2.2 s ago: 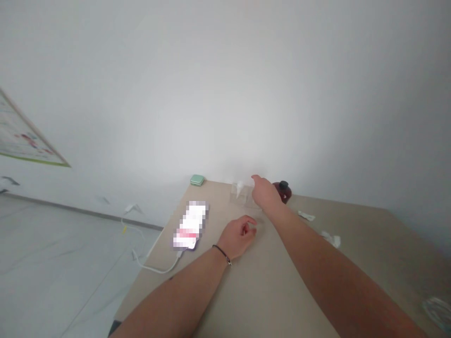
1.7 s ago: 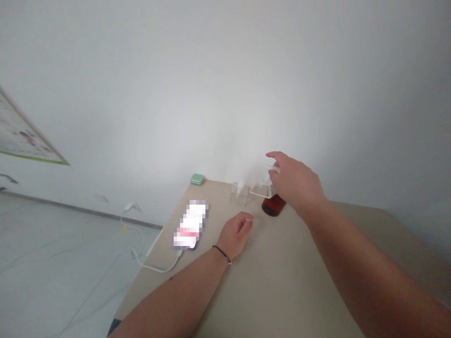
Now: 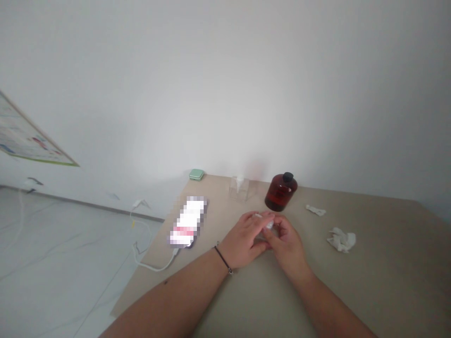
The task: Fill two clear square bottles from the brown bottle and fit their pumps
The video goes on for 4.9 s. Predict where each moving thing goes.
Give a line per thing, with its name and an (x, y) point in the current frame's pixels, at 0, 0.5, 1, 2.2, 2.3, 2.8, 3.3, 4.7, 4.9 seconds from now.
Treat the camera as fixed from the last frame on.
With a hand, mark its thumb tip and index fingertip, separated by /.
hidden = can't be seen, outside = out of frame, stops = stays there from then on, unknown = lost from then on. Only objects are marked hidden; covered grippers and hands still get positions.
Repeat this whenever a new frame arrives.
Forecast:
right hand: (262, 224)/(265, 222) (262, 225)/(259, 215) (262, 226)/(258, 215) (262, 228)/(266, 217) (265, 228)/(266, 217) stops

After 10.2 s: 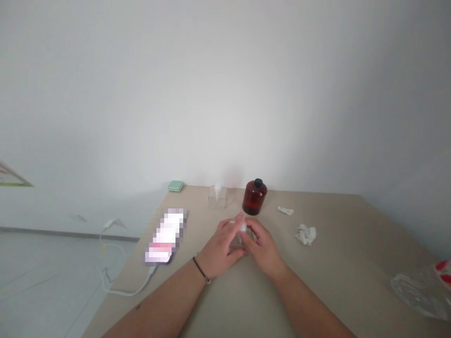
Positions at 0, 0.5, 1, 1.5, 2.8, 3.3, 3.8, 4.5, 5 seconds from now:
white pump: (243, 227) (248, 220) (249, 220) (293, 214) (282, 219) stops
black bottle cap: (259, 182) (259, 182) (259, 182) (259, 182) (259, 182) (259, 182) (259, 182) (259, 182) (269, 172)
left hand: (241, 250)/(246, 216) (245, 253)/(229, 208) (246, 255)/(232, 209) stops
right hand: (241, 232)/(237, 223) (249, 223)/(246, 214) (251, 221)/(249, 214) (293, 217)/(294, 207) (286, 224)/(279, 215) (287, 224)/(280, 215) (293, 222)/(288, 211) (256, 180)/(258, 174) (261, 172)/(262, 174)

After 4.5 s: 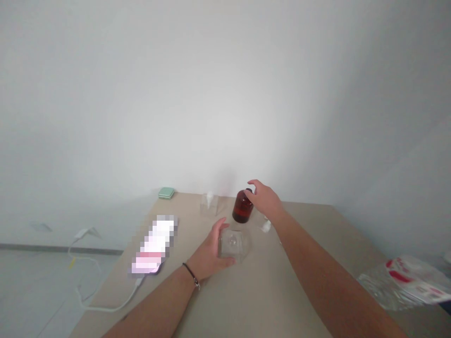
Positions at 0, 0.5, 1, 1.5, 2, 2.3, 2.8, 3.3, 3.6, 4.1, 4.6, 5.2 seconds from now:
clear square bottle: (233, 243) (233, 243) (233, 230) (230, 221) stops
brown bottle: (243, 207) (247, 197) (282, 255) (240, 270) (234, 254) stops
black bottle cap: (249, 192) (258, 183) (295, 223) (250, 252) (239, 242) stops
left hand: (235, 261)/(224, 219) (234, 258)/(226, 219) (230, 241)/(223, 212) (225, 237)/(221, 214) (247, 276)/(237, 231) stops
right hand: (247, 189)/(248, 184) (252, 182)/(252, 184) (278, 223)/(281, 229) (241, 252)/(243, 255) (232, 241)/(232, 238) (234, 241)/(239, 239) (239, 243)/(234, 232) (242, 241)/(239, 230) (243, 244)/(239, 230) (241, 244)/(239, 231) (248, 238)/(239, 231) (243, 244)/(239, 231)

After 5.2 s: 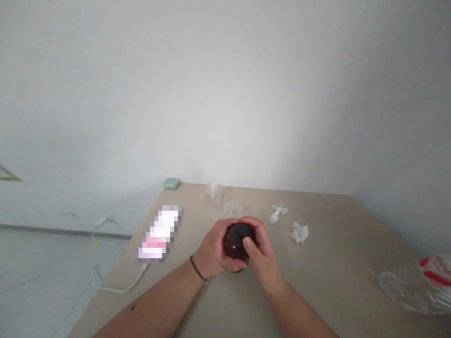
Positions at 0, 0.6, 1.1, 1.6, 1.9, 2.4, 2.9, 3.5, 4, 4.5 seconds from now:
clear square bottle: (234, 211) (234, 211) (234, 211) (234, 211) (234, 211) (234, 211) (234, 211) (234, 211) (234, 211) (229, 219)
brown bottle: (238, 242) (238, 242) (240, 243) (239, 243) (239, 244) (239, 243) (239, 244) (240, 247) (239, 246) (251, 249)
black bottle cap: (242, 232) (244, 231) (269, 221) (291, 216) (285, 226) (281, 230) stops
left hand: (249, 270)/(238, 222) (249, 270)/(239, 222) (248, 270)/(237, 221) (247, 270)/(237, 222) (247, 269)/(236, 222) (246, 269)/(236, 222) (243, 274)/(236, 221) (229, 225)/(218, 202) (232, 227)/(225, 203) (233, 233)/(225, 206)
right hand: (245, 236)/(242, 222) (248, 235)/(239, 224) (269, 223)/(263, 213) (286, 214)/(287, 212) (285, 226)/(281, 213) (283, 231)/(277, 216) (280, 224)/(278, 216) (245, 278)/(245, 222) (238, 268)/(241, 221) (250, 266)/(254, 225)

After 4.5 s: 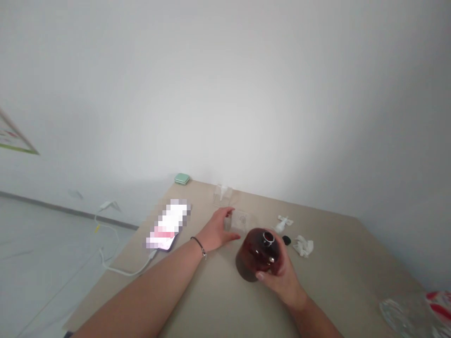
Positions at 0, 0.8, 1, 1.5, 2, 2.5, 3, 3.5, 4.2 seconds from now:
clear square bottle: (239, 223) (243, 244) (239, 245) (241, 253) stops
brown bottle: (259, 254) (286, 257) (283, 258) (280, 261) stops
left hand: (239, 237)/(234, 209) (241, 264)/(240, 228) (240, 265)/(242, 226) (240, 275)/(244, 237) stops
right hand: (257, 271)/(262, 231) (282, 276)/(285, 235) (281, 276)/(281, 235) (281, 279)/(274, 238) (285, 276)/(272, 238) (284, 274)/(272, 238) stops

